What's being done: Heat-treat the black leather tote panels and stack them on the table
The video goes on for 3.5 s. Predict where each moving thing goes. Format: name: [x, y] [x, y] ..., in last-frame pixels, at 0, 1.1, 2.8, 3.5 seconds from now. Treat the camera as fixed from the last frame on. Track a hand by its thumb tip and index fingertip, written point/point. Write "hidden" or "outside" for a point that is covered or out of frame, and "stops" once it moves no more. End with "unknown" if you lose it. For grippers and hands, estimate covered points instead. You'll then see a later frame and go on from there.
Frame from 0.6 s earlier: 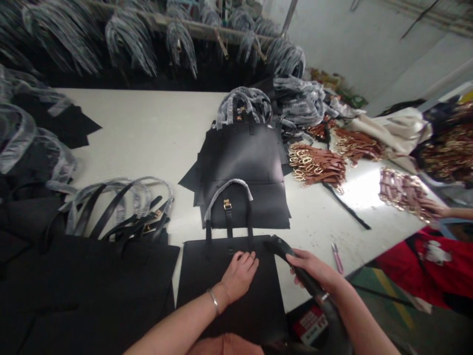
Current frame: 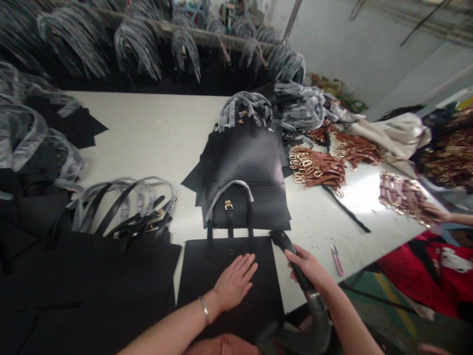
black handheld nozzle tool with hose: [294, 261] [267, 275] hidden [258, 287]
left hand: [252, 284]/[258, 266] [246, 298]/[250, 277] [237, 283]/[244, 272] [223, 241]/[224, 246]
right hand: [284, 250]/[284, 251] [256, 269]/[253, 259] unknown

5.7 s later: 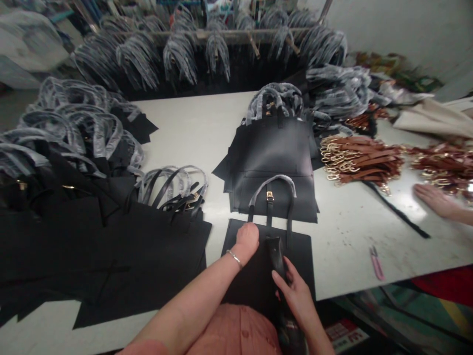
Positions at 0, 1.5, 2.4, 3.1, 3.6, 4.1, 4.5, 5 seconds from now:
black handheld nozzle tool with hose: [279, 268] [279, 267] [272, 266] [260, 241] [244, 236] [256, 256] [252, 258] [245, 250]
right hand: [275, 271]/[283, 257] [276, 272]/[282, 258] [268, 266]/[270, 255] [255, 239]/[259, 234] [236, 232]/[240, 225] [245, 269]/[264, 245] [249, 273]/[258, 246] [241, 261]/[247, 236]

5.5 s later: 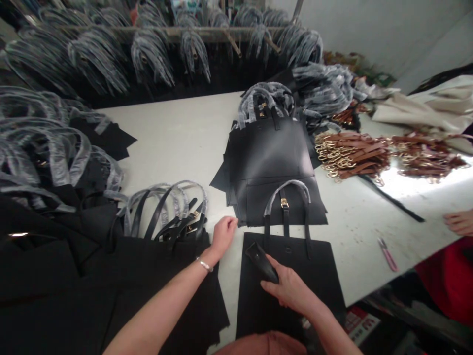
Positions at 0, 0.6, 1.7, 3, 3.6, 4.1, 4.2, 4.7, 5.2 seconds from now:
black handheld nozzle tool with hose: [266, 269] [261, 250] [300, 268] [302, 278] [307, 289] [298, 284] [300, 275] [388, 315] [366, 311]
black leather tote panel with handle: [290, 284] [290, 284] [290, 284] [290, 284] [290, 284] [290, 284] [290, 284] [288, 286] [290, 346]
left hand: [238, 223]/[240, 231] [244, 264]/[246, 268] [270, 216]/[278, 214] [267, 255]/[268, 255] [277, 269]/[270, 259] [275, 270]/[274, 261] [268, 266]/[271, 259] [262, 252]/[256, 250] [251, 254]/[255, 246]
right hand: [266, 281]/[263, 256] [250, 253]/[249, 246] [293, 278]/[296, 256] [290, 285]/[284, 267] [299, 302]/[294, 275] [292, 294]/[288, 270] [293, 287]/[292, 263] [368, 303]/[370, 296] [355, 309]/[356, 295]

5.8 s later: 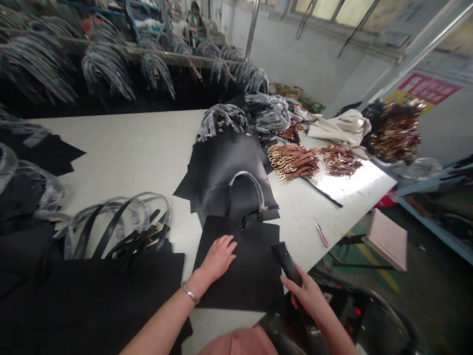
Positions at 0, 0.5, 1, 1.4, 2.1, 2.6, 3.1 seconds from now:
black handheld nozzle tool with hose: [290, 270] [276, 254] [269, 259] [264, 263] [260, 258] [242, 261] [229, 253]
black leather tote panel with handle: [240, 261] [241, 264] [244, 270] [246, 278] stops
left hand: [236, 255]/[240, 247] [236, 267]/[239, 255] [237, 273]/[240, 260] [241, 284]/[245, 269] [240, 286]/[244, 269] [238, 288]/[244, 275] [238, 287]/[245, 277]
right hand: [281, 275]/[287, 263] [267, 248]/[270, 242] unknown

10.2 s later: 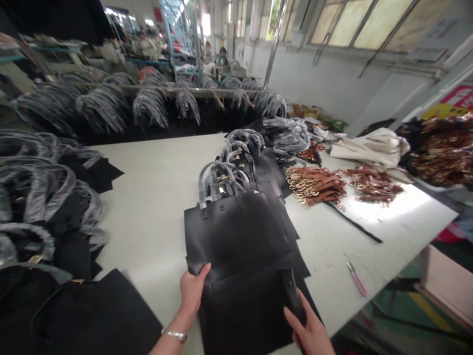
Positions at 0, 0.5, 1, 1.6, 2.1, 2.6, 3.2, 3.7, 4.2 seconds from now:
black handheld nozzle tool with hose: [294, 301] [290, 321] [289, 305] [290, 277] [304, 293] [294, 290] [277, 268] [282, 258] [289, 252]
black leather tote panel with handle: [235, 239] [223, 275] [224, 272] [224, 272] [223, 272] [229, 297] [230, 311] [231, 324] [231, 324]
left hand: [208, 263]/[204, 265] [249, 298]/[256, 277] [251, 297]/[258, 278] [252, 298]/[258, 279] [252, 297]/[258, 279] [258, 329]/[264, 302] unknown
right hand: [286, 306]/[295, 290] [278, 315]/[281, 300] [273, 295]/[274, 288] [280, 272]/[284, 259] [295, 282]/[297, 284] [286, 293]/[289, 275] [265, 260]/[267, 253] [272, 247]/[275, 246] [280, 244]/[284, 246]

